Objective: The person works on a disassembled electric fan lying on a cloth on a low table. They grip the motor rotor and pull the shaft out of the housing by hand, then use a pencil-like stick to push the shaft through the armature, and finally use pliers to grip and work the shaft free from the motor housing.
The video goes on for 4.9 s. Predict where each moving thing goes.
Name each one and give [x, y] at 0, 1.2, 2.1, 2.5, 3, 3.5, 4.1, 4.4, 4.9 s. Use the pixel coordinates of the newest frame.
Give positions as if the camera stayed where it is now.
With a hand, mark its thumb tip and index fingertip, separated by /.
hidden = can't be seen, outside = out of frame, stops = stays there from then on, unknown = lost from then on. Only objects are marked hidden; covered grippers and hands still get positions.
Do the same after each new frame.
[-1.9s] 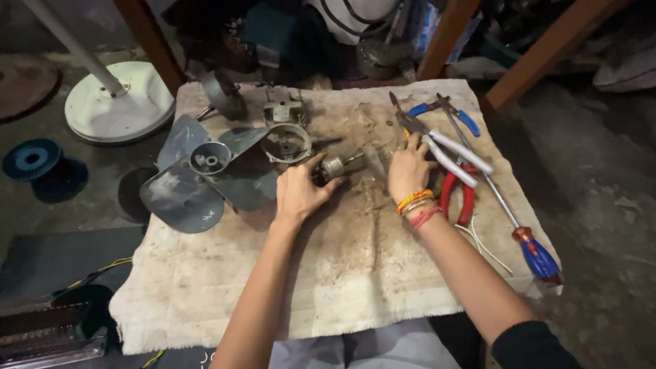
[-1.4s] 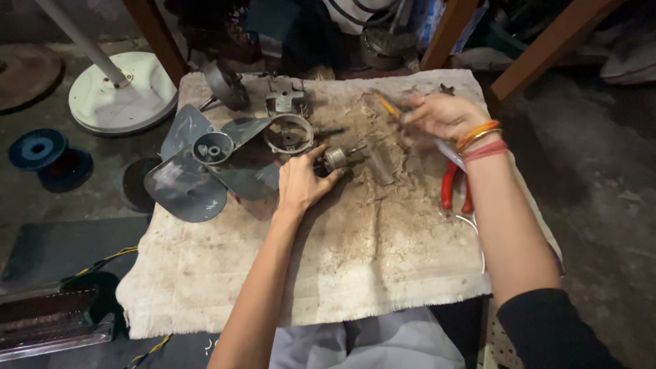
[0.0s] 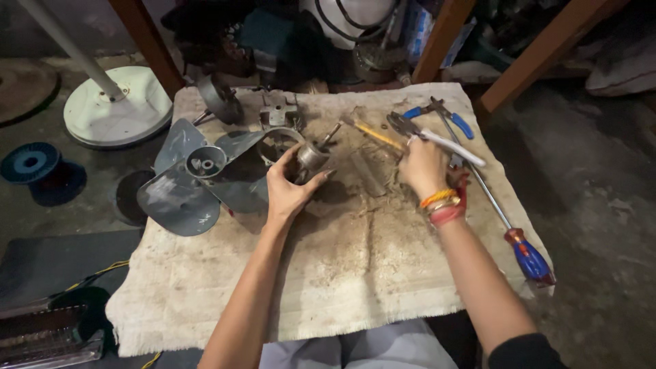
metal motor rotor with shaft: [312, 157] [321, 159] [322, 145] [315, 153] [320, 153] [324, 157] stops
long yellow-handled brush: [395, 144] [387, 155] stops
left hand: [324, 174]/[308, 145] [334, 157]/[325, 147] [335, 145]/[328, 130] [328, 147]/[321, 132] [339, 156]/[330, 141] [337, 158]/[332, 140] [334, 156]/[330, 138] [337, 151]/[332, 141] [342, 160]/[319, 139]
right hand: [410, 153]/[410, 145] [353, 183]/[332, 159] [345, 166]/[330, 148] [337, 175]/[325, 149] [339, 161]/[331, 145] [350, 171]/[333, 148] [346, 166]/[328, 145] [358, 184]/[334, 156] [375, 192]/[356, 160]

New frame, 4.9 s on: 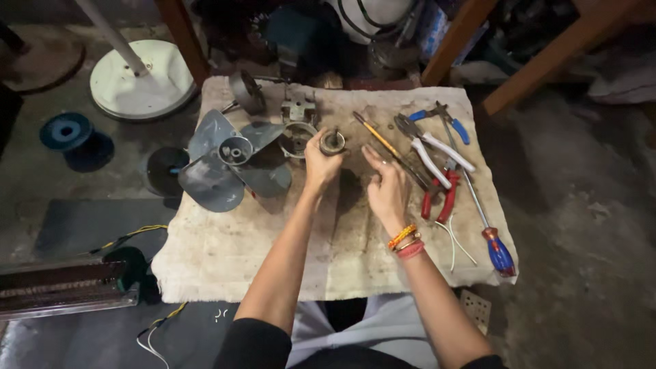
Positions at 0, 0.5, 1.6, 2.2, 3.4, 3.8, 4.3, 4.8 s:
metal motor rotor with shaft: [331, 142] [336, 147] [326, 151] [331, 151] [336, 179] [338, 174] [333, 156] [336, 159]
long yellow-handled brush: [391, 150] [391, 150] [391, 150] [391, 150] [391, 150] [391, 150] [394, 155] [461, 108]
left hand: [349, 147]/[329, 124] [348, 147]/[338, 132] [338, 164]/[330, 132] [342, 149]/[335, 145] [334, 193]/[325, 167] [321, 188]/[323, 178] [339, 151]/[335, 138] [339, 173]/[339, 142]
right hand: [377, 180]/[363, 148] [359, 176]/[348, 150] [358, 173]/[338, 152] [357, 177]/[344, 152] [357, 187]/[344, 168] [359, 176]/[349, 157] [399, 159]/[403, 151] [430, 119]/[435, 120]

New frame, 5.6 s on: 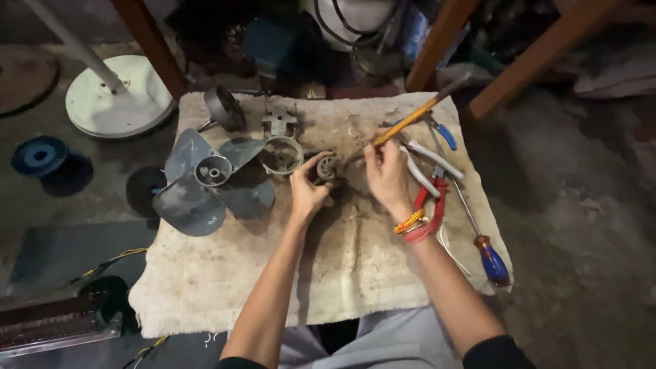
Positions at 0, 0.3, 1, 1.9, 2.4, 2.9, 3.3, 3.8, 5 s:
metal motor rotor with shaft: [326, 168] [325, 169] [325, 166] [328, 170] [328, 170] [331, 162] [326, 151] stops
long yellow-handled brush: [395, 131] [390, 130] [390, 123] [352, 110] [353, 100] [364, 92] [374, 84] [384, 82] [401, 102]
left hand: [337, 182]/[331, 156] [329, 182]/[331, 154] [333, 179]/[327, 154] [343, 179]/[332, 155] [341, 180]/[333, 158] [337, 174]/[334, 150] [337, 165]/[330, 139] [338, 168]/[338, 139] [338, 168]/[336, 140]
right hand: [372, 143]/[377, 139] [369, 143]/[374, 136] [370, 130]/[369, 124] [344, 132]/[344, 126] [341, 122]/[344, 118] [352, 105]/[357, 102] [357, 96]/[359, 95] [367, 98]/[370, 97] [377, 111]/[378, 113]

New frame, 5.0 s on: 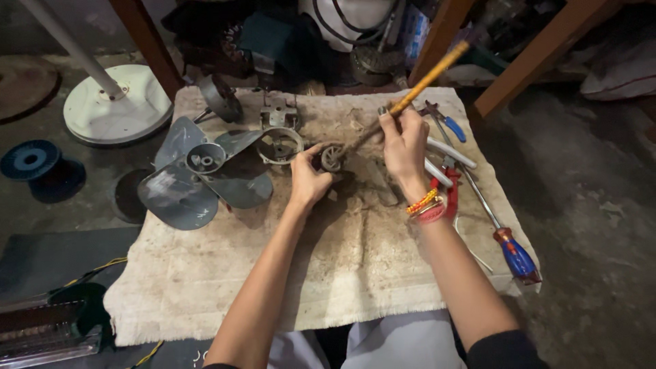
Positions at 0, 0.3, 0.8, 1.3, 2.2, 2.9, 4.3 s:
metal motor rotor with shaft: [331, 158] [332, 157] [334, 154] [337, 153] hidden [273, 179] [273, 179]
long yellow-handled brush: [405, 103] [411, 111] [411, 130] [395, 132] [399, 155] stops
round metal motor end housing: [280, 146] [280, 146] [280, 146] [280, 146] [283, 145] [298, 126] [338, 167]
left hand: [341, 174]/[338, 145] [343, 171]/[339, 144] [344, 165]/[338, 138] [344, 165]/[341, 135] [286, 179]/[292, 149] [292, 131]/[287, 124] [312, 156]/[339, 159]
right hand: [380, 113]/[381, 116] [388, 116]/[385, 118] [381, 137]/[379, 135] [382, 148]/[388, 150] [367, 183]/[368, 165] [378, 179]/[379, 162] [398, 169]/[398, 161]

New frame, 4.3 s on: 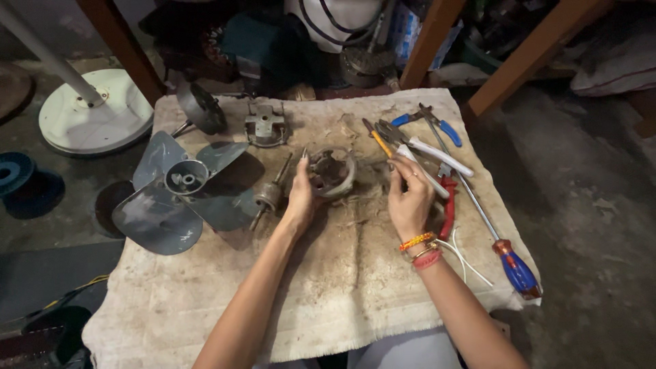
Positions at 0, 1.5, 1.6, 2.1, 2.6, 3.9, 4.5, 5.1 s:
long yellow-handled brush: [391, 156] [399, 163] [400, 160] [404, 95] [377, 112] [368, 119] [368, 122] [364, 123]
left hand: [303, 160]/[331, 161] [322, 195]/[304, 142] [322, 195]/[304, 143] [324, 193]/[305, 145] [325, 190]/[309, 141] [325, 195]/[308, 146] [325, 192]/[310, 139] [326, 193]/[308, 144]
right hand: [391, 171]/[391, 163] [407, 169]/[411, 161] [411, 169]/[411, 164] [385, 115]/[384, 108] [363, 126]/[366, 126] [355, 127]/[354, 118] [351, 131]/[353, 120] [348, 135]/[346, 124]

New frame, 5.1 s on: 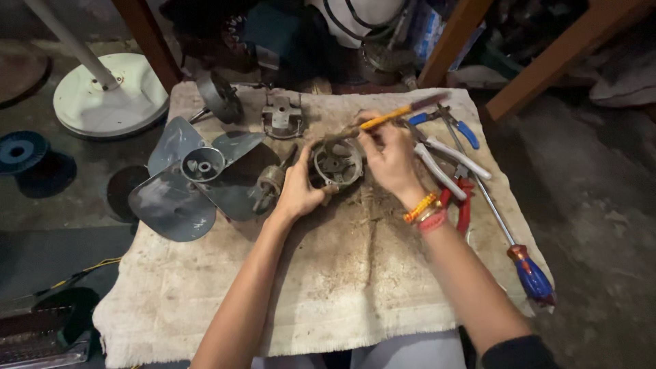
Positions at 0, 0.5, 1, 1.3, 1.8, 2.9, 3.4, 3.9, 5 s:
long yellow-handled brush: [377, 121] [384, 120] [389, 118] [390, 116] [383, 115] [375, 115] [391, 111] [383, 107] [391, 111]
right hand: [361, 132]/[359, 121] [372, 133]/[372, 133] [377, 125]/[378, 122] [376, 125]/[378, 126] [369, 125]/[369, 125] [361, 123]/[358, 118] [373, 121]/[371, 125] [370, 126]/[369, 130] [373, 119]/[369, 121]

